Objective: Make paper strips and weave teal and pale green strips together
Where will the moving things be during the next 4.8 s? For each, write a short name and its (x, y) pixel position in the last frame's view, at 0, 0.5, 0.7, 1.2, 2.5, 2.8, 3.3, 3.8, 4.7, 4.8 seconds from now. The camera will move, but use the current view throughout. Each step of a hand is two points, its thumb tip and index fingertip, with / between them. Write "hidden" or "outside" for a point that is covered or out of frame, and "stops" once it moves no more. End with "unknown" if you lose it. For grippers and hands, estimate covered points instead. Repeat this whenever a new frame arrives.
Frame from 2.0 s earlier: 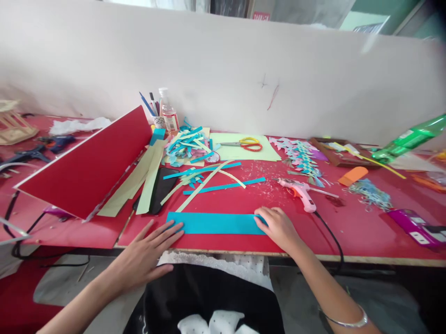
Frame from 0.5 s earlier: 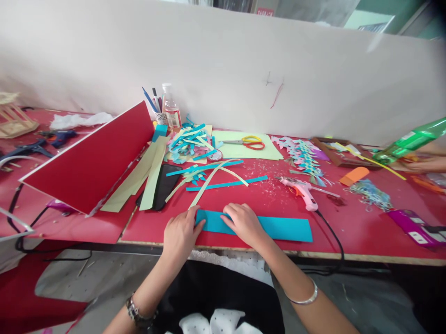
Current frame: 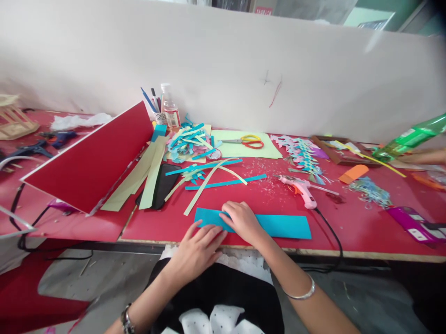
wide teal paper strip: (254, 225) (253, 226) (254, 226) (254, 224) (249, 223) (246, 225) (230, 238) (244, 239) (225, 237) (217, 229)
left hand: (219, 248)/(225, 230) (225, 259)/(230, 233) (214, 253)/(219, 231) (196, 240)/(201, 229) (210, 248)/(225, 230) (211, 247)/(217, 234) (211, 230)/(213, 230) (185, 209)/(177, 214) (212, 224)/(197, 234) (196, 217)/(182, 227)
right hand: (221, 213)/(225, 216) (221, 213)/(224, 215) (221, 213)/(224, 215) (221, 214)/(224, 215) (305, 236)/(306, 222) (300, 238)/(297, 223) (233, 234)/(236, 239) (246, 230)/(260, 240) (260, 222)/(257, 230) (275, 218)/(273, 226)

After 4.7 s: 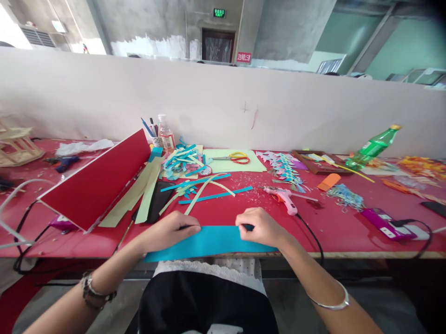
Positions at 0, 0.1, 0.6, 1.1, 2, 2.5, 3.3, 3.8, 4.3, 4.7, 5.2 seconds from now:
wide teal paper strip: (213, 240) (206, 234) (203, 230) (212, 230) (238, 149) (238, 132) (211, 227) (215, 214) (225, 220) (225, 222) (234, 219)
left hand: (200, 228)/(188, 239) (187, 223)/(175, 233) (195, 222)/(186, 231) (195, 217)/(193, 224) (238, 231)/(261, 233) (244, 254)/(265, 274) (198, 179)/(203, 173) (212, 177)/(216, 181) (225, 181)/(223, 174) (210, 178)/(211, 176) (208, 173)/(216, 182)
right hand: (244, 227)/(241, 234) (257, 223)/(256, 230) (216, 225)/(215, 222) (223, 222)/(227, 230) (242, 148)/(237, 156) (240, 128)/(235, 136) (213, 216)/(209, 222) (221, 192)/(223, 194) (218, 171)/(220, 177) (224, 176)/(223, 175) (218, 179)/(219, 185)

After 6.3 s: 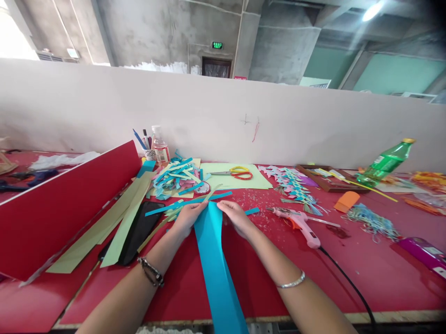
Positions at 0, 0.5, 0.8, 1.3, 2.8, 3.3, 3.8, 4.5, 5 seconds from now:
wide teal paper strip: (216, 264) (225, 260) (220, 259) (219, 261) (219, 260) (219, 259) (225, 256) (224, 254) (223, 258)
left hand: (210, 201)/(211, 208) (207, 197)/(209, 203) (207, 203)/(207, 207) (213, 208)/(208, 214) (203, 194)/(198, 208) (202, 194)/(199, 207) (214, 205)/(214, 209) (217, 206)/(216, 206) (218, 206)/(218, 204)
right hand: (217, 203)/(220, 213) (224, 197)/(226, 207) (231, 192)/(228, 191) (209, 215)/(212, 191) (226, 196)/(222, 201) (225, 197)/(220, 202) (230, 193)/(225, 204) (227, 194)/(226, 206) (223, 197)/(218, 202)

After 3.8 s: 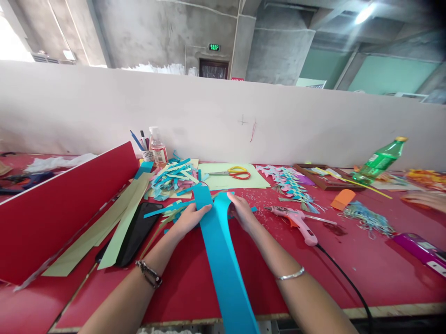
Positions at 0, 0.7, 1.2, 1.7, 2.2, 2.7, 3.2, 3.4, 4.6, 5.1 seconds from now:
wide teal paper strip: (223, 256) (222, 254) (221, 257) (211, 259) (210, 254) (212, 248) (211, 237) (211, 233) (216, 226) (214, 222)
left hand: (212, 205)/(212, 210) (215, 206)/(214, 206) (216, 205)/(216, 204) (215, 205)/(213, 204) (206, 198)/(204, 206) (200, 196)/(199, 203) (212, 204)/(211, 206) (208, 202)/(207, 203) (212, 211)/(210, 216) (204, 198)/(201, 210)
right hand: (228, 193)/(223, 204) (225, 194)/(223, 206) (221, 197)/(216, 202) (216, 202)/(212, 206) (218, 199)/(217, 209) (220, 198)/(221, 209) (218, 200)/(215, 209) (218, 200)/(215, 206) (221, 198)/(216, 204) (221, 197)/(217, 203)

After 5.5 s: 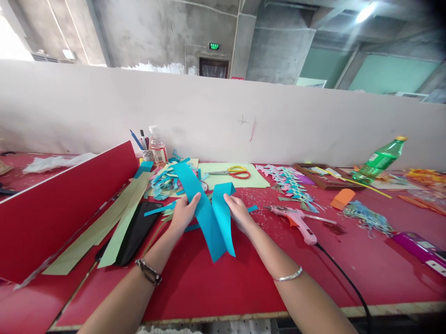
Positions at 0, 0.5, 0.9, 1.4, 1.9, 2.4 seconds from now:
wide teal paper strip: (213, 215) (209, 210) (210, 212) (215, 213) (208, 210) (213, 203)
left hand: (202, 194)/(201, 203) (212, 204)/(213, 207) (204, 198)/(199, 211) (215, 210)/(216, 208) (209, 205)/(207, 207) (205, 199)/(200, 211)
right hand: (224, 194)/(220, 200) (219, 198)/(216, 200) (220, 197)/(215, 204) (223, 195)/(218, 203) (215, 205)/(218, 210) (223, 196)/(226, 206)

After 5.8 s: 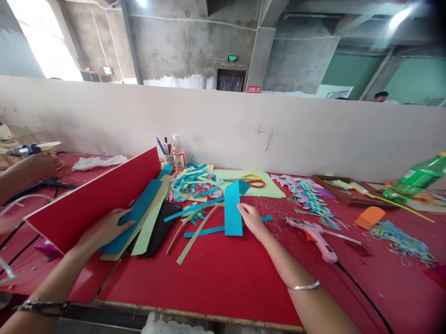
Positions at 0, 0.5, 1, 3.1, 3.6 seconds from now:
wide pale green paper strip: (130, 238) (134, 230) (139, 223) hidden hidden
folded pale green paper strip: (151, 218) (151, 215) (151, 213) (168, 206) (152, 215)

